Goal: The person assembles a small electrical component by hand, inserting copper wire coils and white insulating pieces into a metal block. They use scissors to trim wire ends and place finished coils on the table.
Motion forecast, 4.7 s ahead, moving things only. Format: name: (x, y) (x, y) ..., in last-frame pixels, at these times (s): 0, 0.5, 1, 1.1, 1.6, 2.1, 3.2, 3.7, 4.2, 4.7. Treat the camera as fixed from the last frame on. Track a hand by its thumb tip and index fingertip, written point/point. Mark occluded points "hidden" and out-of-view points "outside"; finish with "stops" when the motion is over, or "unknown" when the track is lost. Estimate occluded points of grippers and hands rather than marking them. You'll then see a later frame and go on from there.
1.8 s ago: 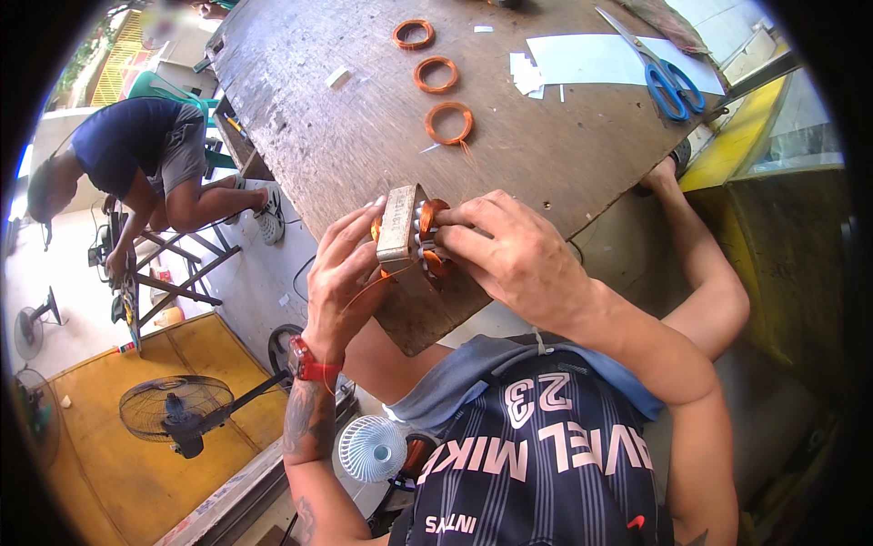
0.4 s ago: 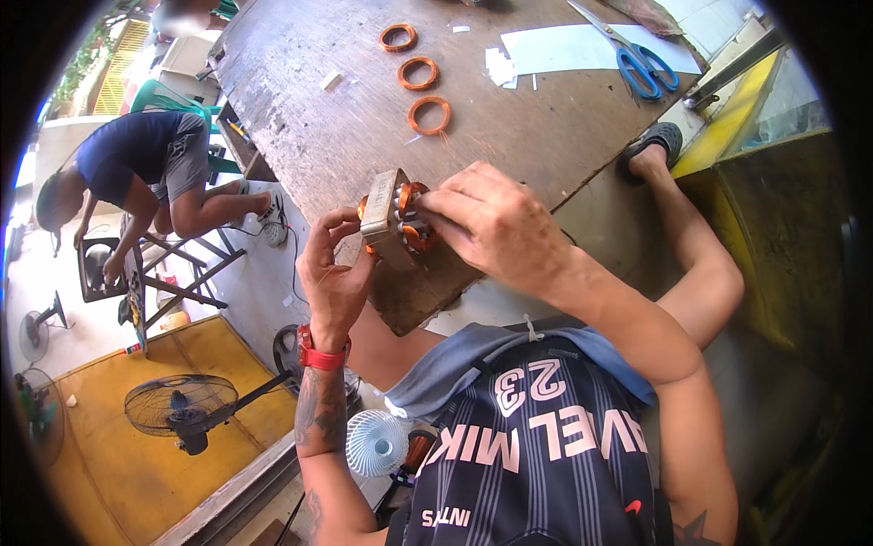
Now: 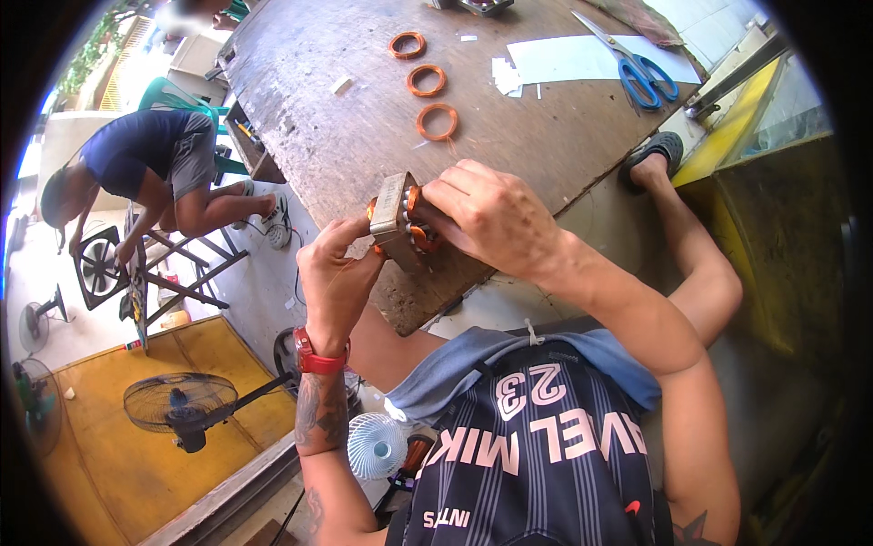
white insulating paper pieces: hidden hidden hidden hidden hidden hidden (614, 189) (549, 233) (538, 247) (539, 262)
left hand: (376, 247)/(374, 214) (400, 231)/(399, 205) (394, 230)/(390, 197) (395, 228)/(386, 197) (405, 223)/(394, 193) (384, 318)/(382, 313) (554, 220)/(554, 203) (545, 243)/(538, 221) (537, 260)/(528, 233) (531, 279)/(523, 250)
right hand: (435, 215)/(432, 199) (439, 220)/(432, 203) (434, 223)/(435, 198) (433, 224)/(436, 201) (427, 218)/(441, 197) (517, 130)/(523, 102) (627, 188)/(623, 175) (566, 230)/(557, 222) (550, 255)/(548, 232) (550, 275)/(549, 247)

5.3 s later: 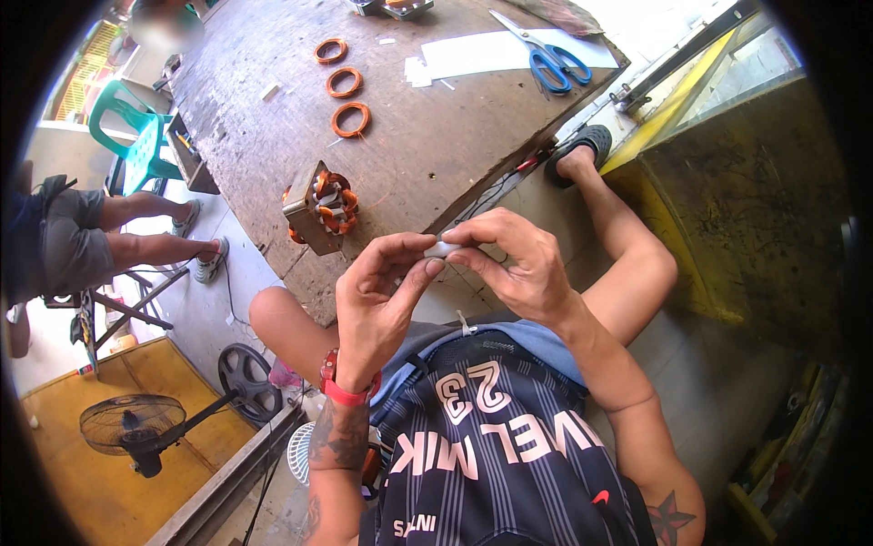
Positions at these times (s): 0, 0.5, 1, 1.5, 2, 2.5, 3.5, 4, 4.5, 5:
white insulating paper pieces: (442, 250) (444, 259) (422, 270) (379, 231) hidden hidden (418, 150) (410, 149) stops
small folded white insulating strip: hidden hidden hidden (295, 256) hidden hidden hidden hidden (351, 221) (340, 218)
left hand: (431, 265)/(427, 241) (432, 272)/(427, 252) (415, 282)/(406, 271) (296, 269)/(285, 255) (339, 262)/(304, 231) (353, 290)/(312, 231) (346, 270)/(307, 217) (342, 274)/(314, 215) (346, 272)/(315, 215) (354, 276)/(320, 214)
right hand: (454, 256)/(453, 235) (453, 261)/(453, 245) (430, 276)/(429, 259) (394, 249)/(386, 224) (349, 209)/(376, 193) (356, 222)/(351, 198) (422, 145)/(418, 133) (373, 232)/(349, 213) (371, 233)/(361, 208) (368, 238)/(358, 216)

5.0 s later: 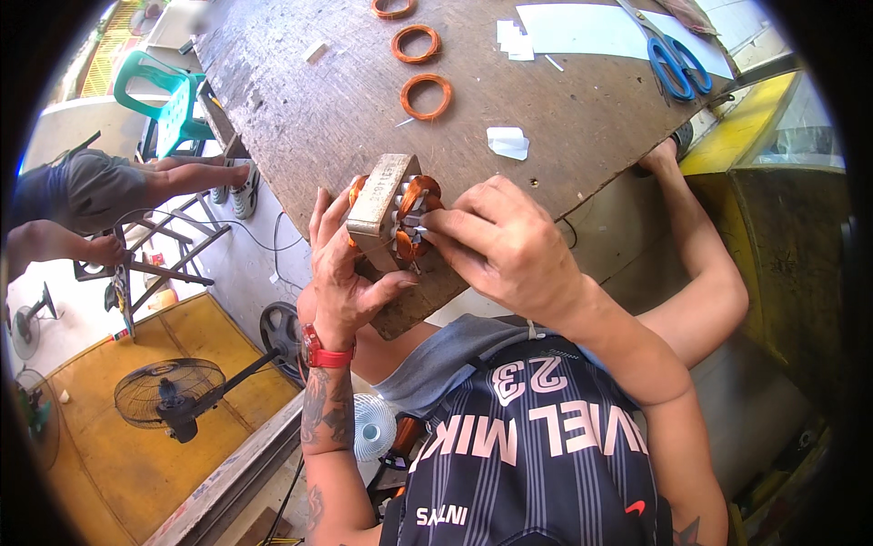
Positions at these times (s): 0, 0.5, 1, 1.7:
metal stator block with copper coils: (393, 213) (394, 212) (415, 204) (405, 201)
left hand: (425, 284)/(385, 204) (426, 282)/(385, 201) (438, 278)/(394, 205) (430, 264)/(387, 201)
right hand: (447, 247)/(437, 221) (449, 238)/(439, 221) (470, 249)/(435, 223) (617, 223)/(617, 208)

